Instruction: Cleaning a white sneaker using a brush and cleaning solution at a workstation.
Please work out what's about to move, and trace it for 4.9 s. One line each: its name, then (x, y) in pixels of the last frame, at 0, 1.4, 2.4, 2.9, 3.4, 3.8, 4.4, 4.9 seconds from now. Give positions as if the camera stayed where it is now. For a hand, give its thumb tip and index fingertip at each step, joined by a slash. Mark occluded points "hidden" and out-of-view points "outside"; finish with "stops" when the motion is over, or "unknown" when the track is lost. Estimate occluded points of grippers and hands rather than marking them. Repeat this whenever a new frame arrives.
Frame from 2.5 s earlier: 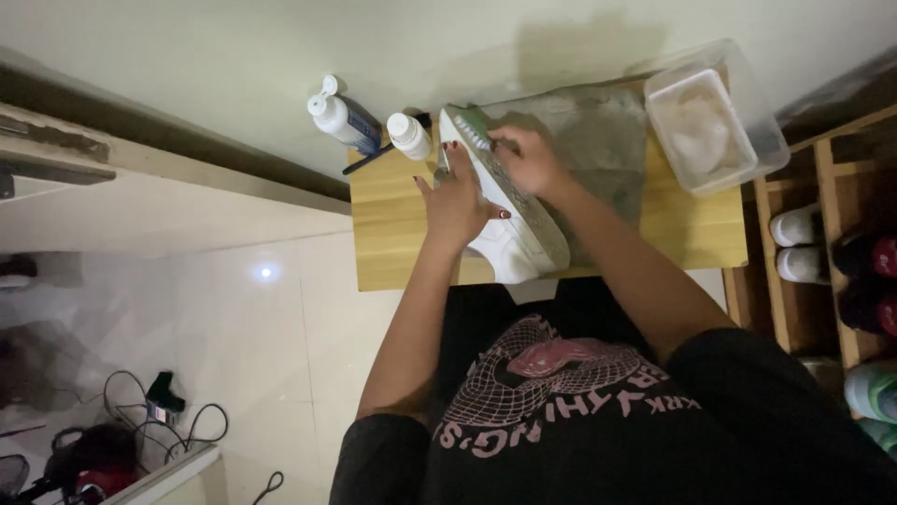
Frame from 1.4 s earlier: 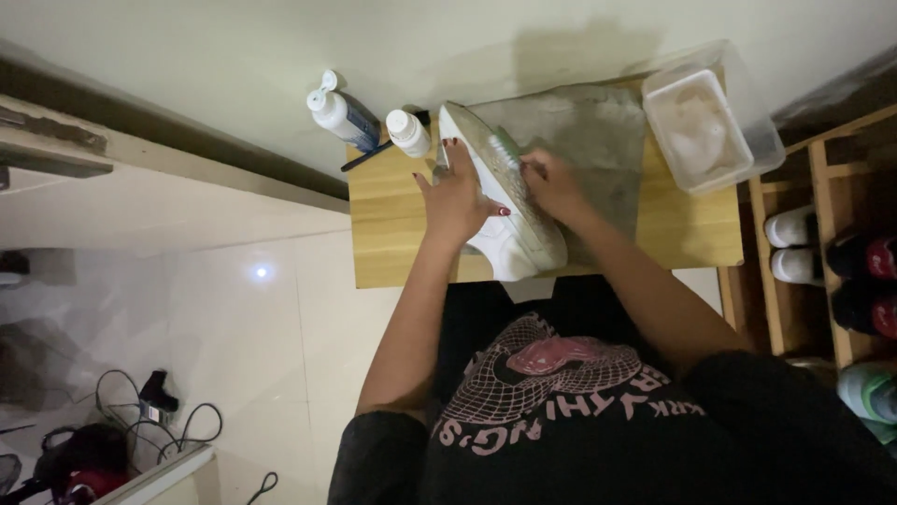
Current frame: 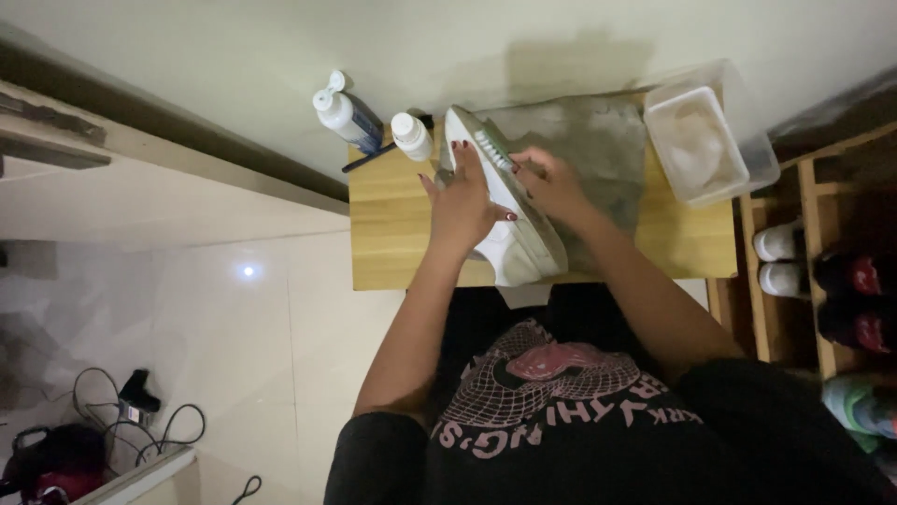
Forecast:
green scrub brush: (499, 149) (508, 170) (515, 177) (513, 184) (520, 175) (513, 186) (514, 185) (520, 174)
right hand: (519, 170)/(512, 158) (529, 184)/(520, 173) (534, 200)/(524, 185) (535, 202)/(527, 187) (537, 195)/(529, 184) (531, 204)/(524, 189) stops

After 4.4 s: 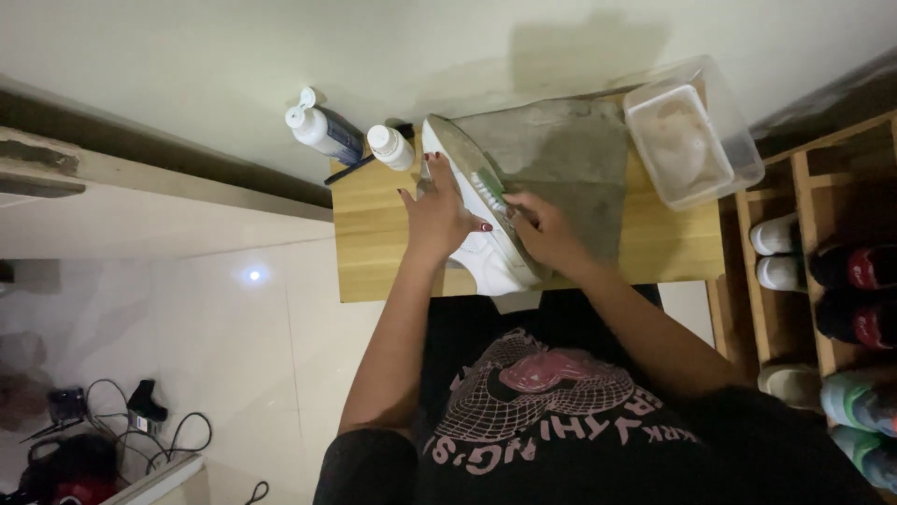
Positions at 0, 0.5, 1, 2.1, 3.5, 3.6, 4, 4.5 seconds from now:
green scrub brush: (495, 194) (500, 182) (510, 197) (524, 220) (482, 173) (486, 172) (495, 190) (475, 175)
right hand: (516, 214)/(502, 195) (518, 214)/(508, 192) (531, 214)/(524, 202) (550, 241)/(537, 225) (502, 190)/(494, 173) (506, 191)/(495, 175) (514, 212)/(506, 196) (490, 192)/(487, 177)

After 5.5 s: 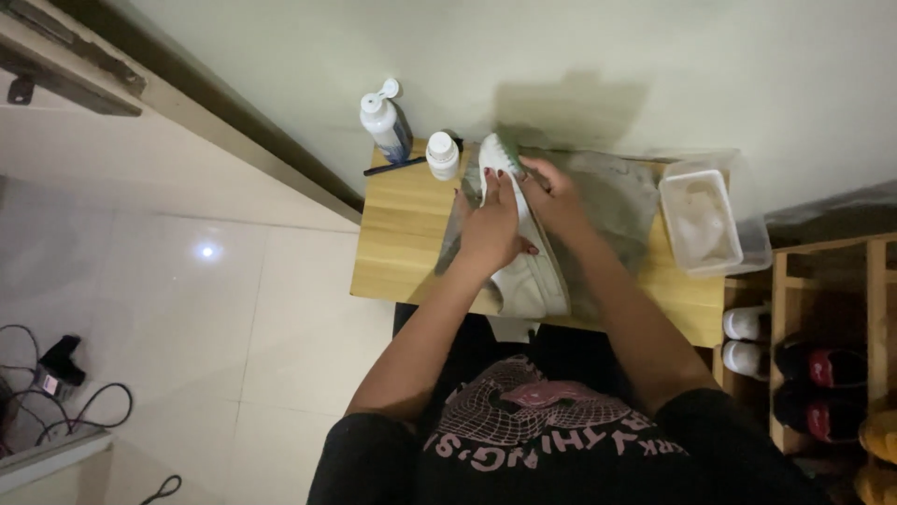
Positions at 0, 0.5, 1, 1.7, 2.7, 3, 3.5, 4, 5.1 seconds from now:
green scrub brush: (513, 159) (517, 159) (531, 188) (547, 218) (567, 254) (561, 235) (542, 213) (533, 208) (541, 206)
right hand: (524, 180)/(519, 159) (529, 174)/(526, 160) (545, 209)/(538, 195) (562, 235)/(553, 222) (583, 274)/(581, 264) (575, 258)/(565, 246) (558, 236)/(551, 219) (546, 237)/(539, 217) (553, 231)/(546, 217)

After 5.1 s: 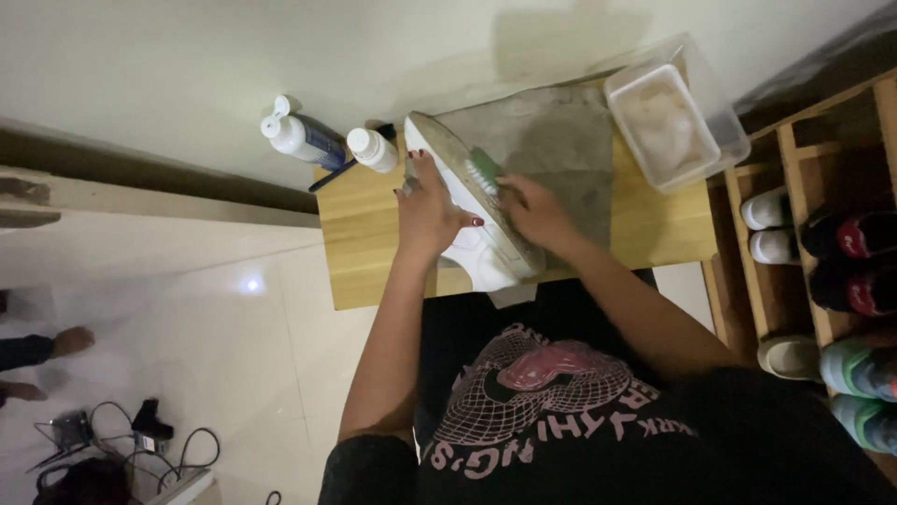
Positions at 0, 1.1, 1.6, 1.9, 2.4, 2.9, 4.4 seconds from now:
green scrub brush: (486, 173) (456, 144) (451, 141) (442, 133) (468, 147) (463, 149) (454, 129)
right hand: (504, 195)/(497, 181) (476, 166)/(468, 156) (469, 162)/(464, 147) (461, 150)/(452, 134) (482, 160)/(477, 150) (484, 165)/(477, 152) (470, 138)/(458, 142)

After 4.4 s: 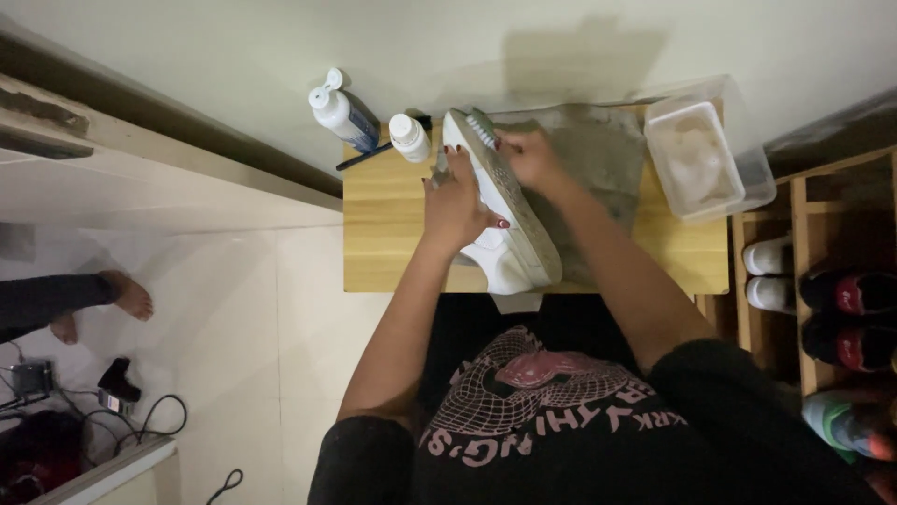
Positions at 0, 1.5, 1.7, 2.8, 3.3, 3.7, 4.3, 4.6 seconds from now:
green scrub brush: (485, 130) (519, 191) (537, 224) (498, 172) (558, 253) (554, 234) (568, 263) (702, 147)
right hand: (499, 141)/(487, 144) (542, 207)/(531, 192) (560, 242)/(549, 230) (519, 193)/(525, 213) (582, 269)/(571, 252) (574, 257)/(569, 260) (591, 290)/(587, 273) (711, 178)/(714, 163)

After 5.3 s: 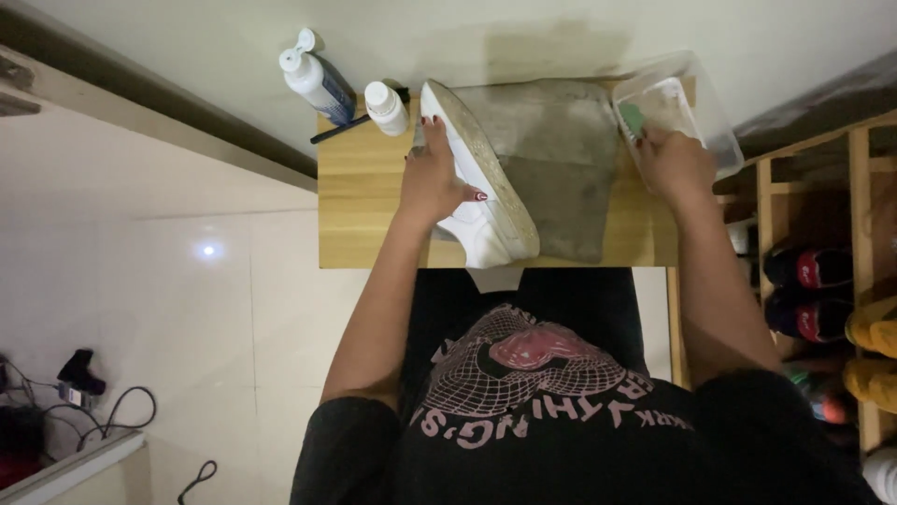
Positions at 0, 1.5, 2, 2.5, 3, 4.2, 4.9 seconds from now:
green scrub brush: (635, 123) (497, 176) (472, 145) (446, 109) (481, 157) (490, 185) (476, 164)
right hand: (648, 142)/(641, 142) (518, 203)/(511, 185) (500, 180)/(486, 167) (467, 135)/(453, 124) (506, 184)/(491, 169) (518, 218)/(504, 201) (505, 196)/(488, 174)

